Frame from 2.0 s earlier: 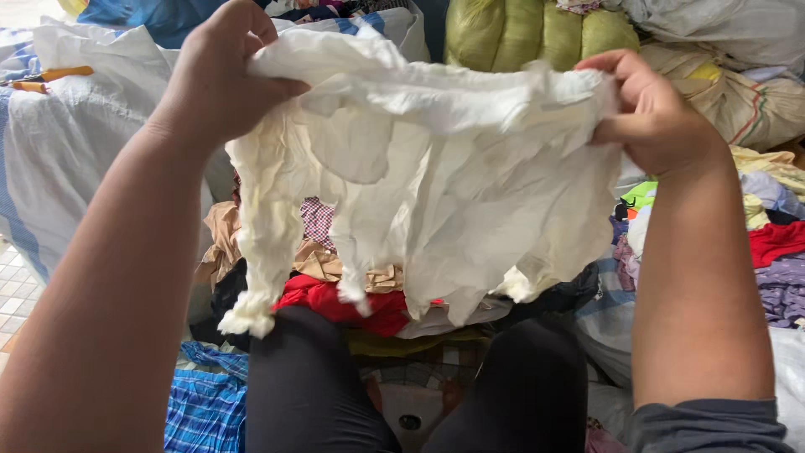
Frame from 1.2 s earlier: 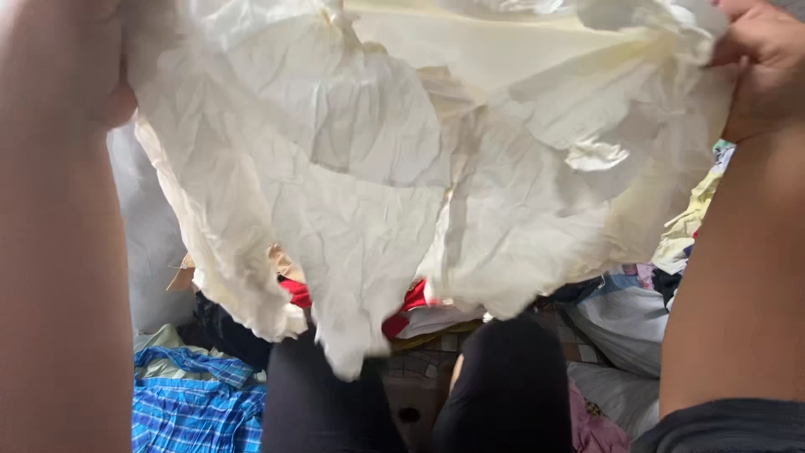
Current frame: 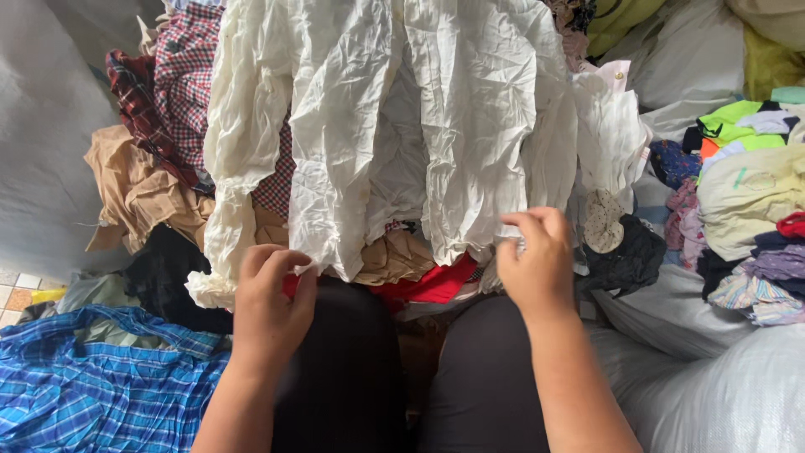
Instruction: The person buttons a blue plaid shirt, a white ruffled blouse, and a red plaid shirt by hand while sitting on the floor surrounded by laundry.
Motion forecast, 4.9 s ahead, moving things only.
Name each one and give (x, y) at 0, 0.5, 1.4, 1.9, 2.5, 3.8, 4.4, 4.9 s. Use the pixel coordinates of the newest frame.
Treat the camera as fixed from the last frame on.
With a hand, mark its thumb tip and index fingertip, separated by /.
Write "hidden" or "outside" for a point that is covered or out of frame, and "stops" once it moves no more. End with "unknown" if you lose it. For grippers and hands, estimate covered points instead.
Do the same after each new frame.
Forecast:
white ruffled blouse: (396, 101) (402, 92) (399, 110) (396, 115) (396, 116) (402, 134) stops
left hand: (315, 274)/(311, 269) (369, 265)/(355, 241) (409, 266)/(406, 260) (437, 308)/(428, 264) (432, 355)/(435, 349) (408, 287)/(408, 280) (402, 287)/(403, 277) (396, 274)/(391, 266)
right hand: (512, 246)/(500, 232) (463, 256)/(460, 250) (522, 237)/(520, 241) (419, 281)/(427, 273) (439, 263)/(445, 268) (413, 287)/(420, 288) (404, 292)/(407, 285) (395, 288)/(402, 287)

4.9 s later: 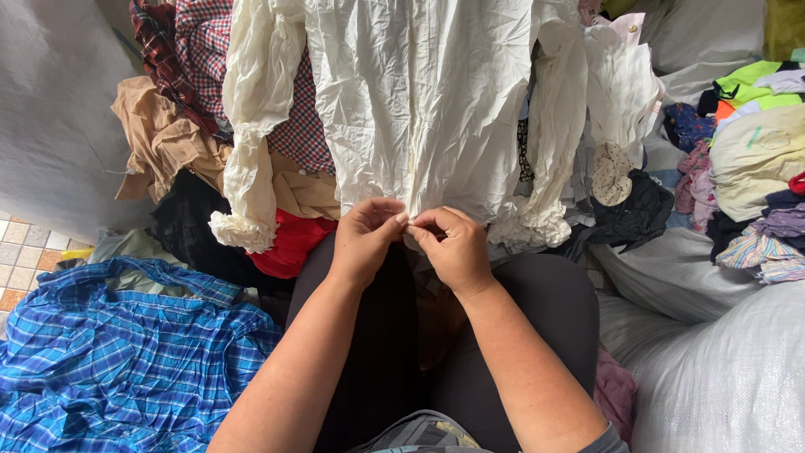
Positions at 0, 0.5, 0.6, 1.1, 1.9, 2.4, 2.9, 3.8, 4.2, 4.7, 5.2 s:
left hand: (408, 220)/(403, 213) (409, 229)/(405, 227) (411, 234)/(409, 232) (413, 239)/(414, 236) (420, 243)/(422, 227) (409, 214)/(412, 202) (409, 179)/(403, 174) (419, 192)/(415, 189) (423, 197)/(418, 191) (412, 190)/(405, 181) (405, 186)/(398, 177)
right hand: (408, 230)/(414, 228) (421, 201)/(430, 200) (411, 198)/(428, 190) (434, 194)/(435, 190) (430, 196)/(432, 195) (434, 192)/(434, 192) (435, 192)/(436, 191) (423, 199)/(424, 198) (423, 206)/(421, 203) (417, 200)/(416, 199) (406, 199)/(409, 200)

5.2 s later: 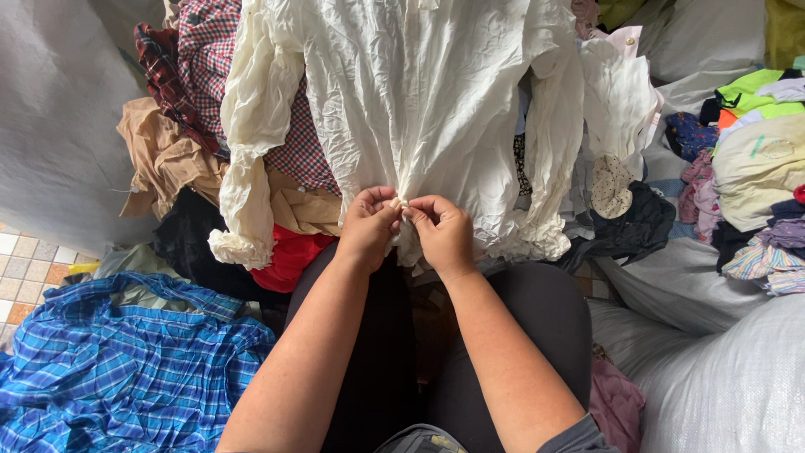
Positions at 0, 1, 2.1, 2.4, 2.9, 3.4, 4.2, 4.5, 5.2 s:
left hand: (404, 197)/(397, 188) (415, 206)/(412, 195) (417, 171)/(416, 167) (417, 172)/(419, 169) (415, 168)/(417, 163) (407, 158)/(409, 158) (406, 155)/(403, 153) (402, 152)/(402, 153) (396, 147)/(381, 150)
right hand: (404, 210)/(408, 211) (424, 175)/(425, 172) (419, 173)/(426, 170) (422, 176)/(427, 174) (422, 176)/(422, 173) (410, 175)/(411, 172) (409, 181)/(409, 183) (406, 175)/(406, 179) (405, 170)/(406, 177)

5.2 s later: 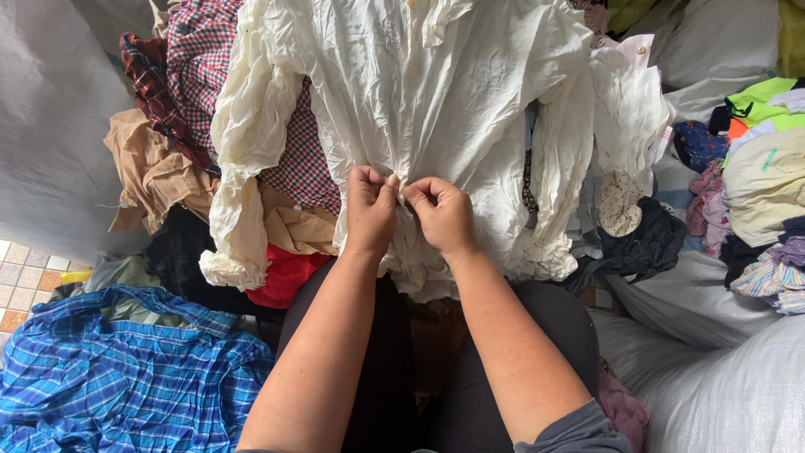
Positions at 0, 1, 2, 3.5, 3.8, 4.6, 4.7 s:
white ruffled blouse: (410, 113) (420, 107) (417, 103) (414, 106) (418, 105) (430, 106) (428, 106)
left hand: (397, 168)/(381, 171) (412, 134)/(412, 134) (422, 151)/(420, 154) (324, 101)/(292, 86) (323, 149)/(303, 125) (354, 144)/(360, 147) (368, 148)/(365, 149)
right hand: (406, 192)/(407, 199) (426, 156)/(427, 152) (422, 161)/(428, 158) (458, 154)/(461, 153) (468, 150)/(467, 155) (407, 169)/(415, 153) (406, 173)/(417, 157)

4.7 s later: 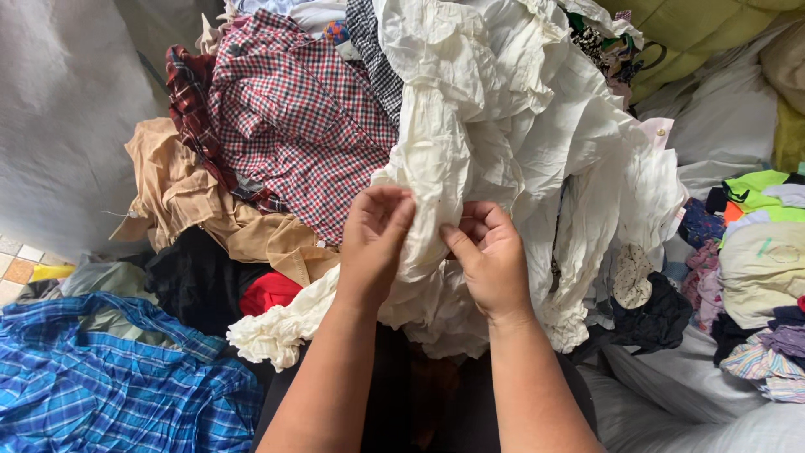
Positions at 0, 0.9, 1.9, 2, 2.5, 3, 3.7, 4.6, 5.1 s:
white ruffled blouse: (478, 170) (483, 171) (420, 254) (425, 280) (406, 288) outside outside outside outside
red and white checked shirt: (302, 126) (302, 126) (302, 126) (302, 126) (302, 126) (302, 126) (302, 126) (302, 126) (307, 161)
left hand: (415, 203)/(409, 202) (421, 220)/(425, 217) (143, 257)/(78, 235) (220, 264)/(171, 227) (179, 284)/(176, 262) unknown
right hand: (444, 230)/(456, 214) (427, 254)/(431, 244) (728, 317)/(749, 289) (669, 291)/(701, 262) (574, 259)/(593, 244) (76, 34)/(133, 35) (226, 377)/(209, 361) (238, 383)/(230, 367) (413, 243)/(412, 239)

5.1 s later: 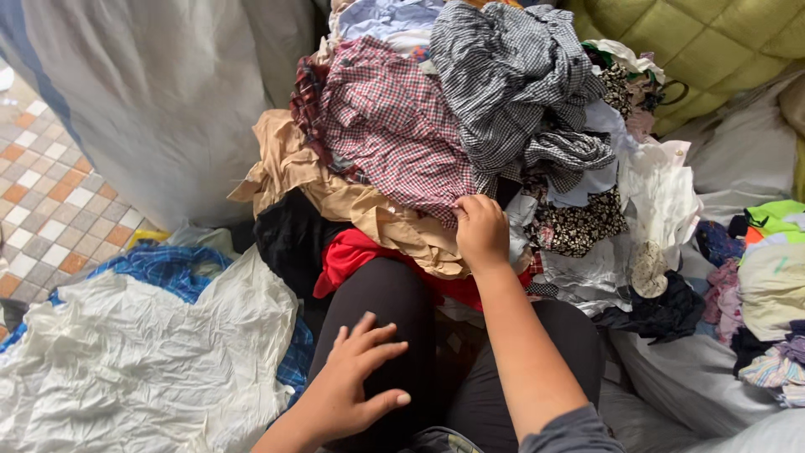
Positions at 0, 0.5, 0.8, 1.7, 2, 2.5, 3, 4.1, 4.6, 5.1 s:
red and white checked shirt: (396, 132) (441, 293) (477, 325) (516, 357) (517, 360) (576, 366) (506, 347) (538, 367) (557, 356) (552, 339)
left hand: (406, 402)/(405, 352) (410, 320)/(417, 311) outside (514, 445)/(500, 421) (456, 428)/(429, 428) (501, 347)/(517, 335) (452, 303)/(465, 297) (448, 311)/(454, 287) (436, 282)/(428, 278) (381, 247)/(384, 234)
right hand: (459, 215)/(458, 212) (447, 401)/(447, 402) (487, 344)/(475, 320) (519, 390)/(515, 365) (578, 388)/(568, 376) (650, 340)/(642, 333) (544, 359)/(554, 341) (631, 356)/(629, 348) (707, 369)/(711, 376) (768, 397)/(779, 390)

